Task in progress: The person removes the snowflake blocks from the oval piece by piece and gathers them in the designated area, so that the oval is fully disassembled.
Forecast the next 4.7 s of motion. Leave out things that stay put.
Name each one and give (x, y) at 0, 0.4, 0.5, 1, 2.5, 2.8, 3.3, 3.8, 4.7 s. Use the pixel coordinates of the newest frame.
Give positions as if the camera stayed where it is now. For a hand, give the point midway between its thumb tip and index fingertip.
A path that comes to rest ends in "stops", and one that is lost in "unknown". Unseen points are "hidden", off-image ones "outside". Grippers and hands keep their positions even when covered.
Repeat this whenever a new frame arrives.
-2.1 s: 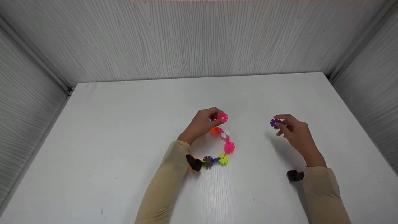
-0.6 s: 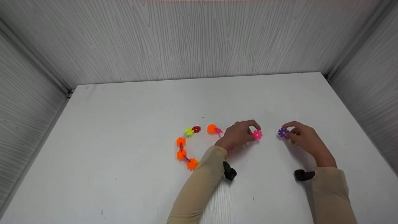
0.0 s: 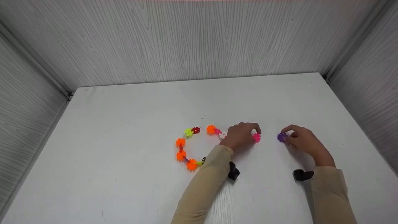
left hand: (255, 134) (253, 134) (254, 135) (253, 132) (181, 127) (176, 135) (183, 135) (186, 131) unknown
right hand: (281, 134) (280, 135) (280, 135) (279, 131) (235, 125) (229, 129) (224, 131) (225, 131) unknown

